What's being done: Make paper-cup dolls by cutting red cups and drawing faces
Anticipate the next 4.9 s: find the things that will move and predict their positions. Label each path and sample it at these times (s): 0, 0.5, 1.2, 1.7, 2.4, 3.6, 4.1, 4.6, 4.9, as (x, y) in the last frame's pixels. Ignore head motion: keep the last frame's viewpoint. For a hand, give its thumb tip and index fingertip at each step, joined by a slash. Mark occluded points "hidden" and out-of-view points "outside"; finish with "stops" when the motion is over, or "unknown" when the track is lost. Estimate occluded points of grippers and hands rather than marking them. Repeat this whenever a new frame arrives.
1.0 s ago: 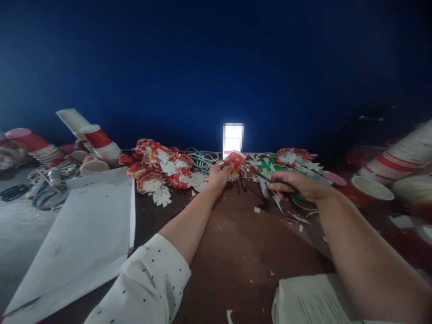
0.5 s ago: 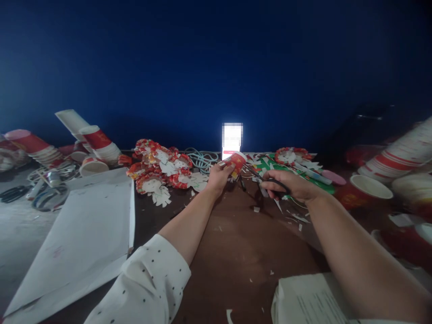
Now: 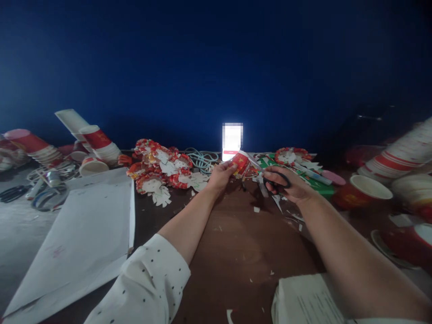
black-handled scissors: (266, 176) (271, 179) (273, 179) (272, 179) (263, 181) (281, 166) (274, 167) (278, 169) (287, 161)
red paper cup with fringed edge: (240, 164) (246, 172) (246, 173) (245, 172) (242, 175) (248, 172) (248, 167) (258, 167) (266, 169)
red and yellow paper cup piece: hidden hidden hidden hidden hidden (235, 185) (253, 238) stops
left hand: (239, 165)/(239, 165) (245, 174)/(246, 175) (245, 173)/(244, 176) (244, 173)/(243, 175) (243, 170)/(243, 172) (244, 174)/(244, 178) (241, 174)/(236, 160) (247, 178)/(254, 176) (244, 181)/(255, 174)
right hand: (263, 174)/(263, 176) (269, 177)/(263, 183) (270, 178)/(267, 183) (268, 179)/(267, 184) (259, 182)/(256, 186) (275, 166)/(271, 168) (266, 167)/(266, 164) (269, 167)/(272, 163) (273, 167)/(277, 160)

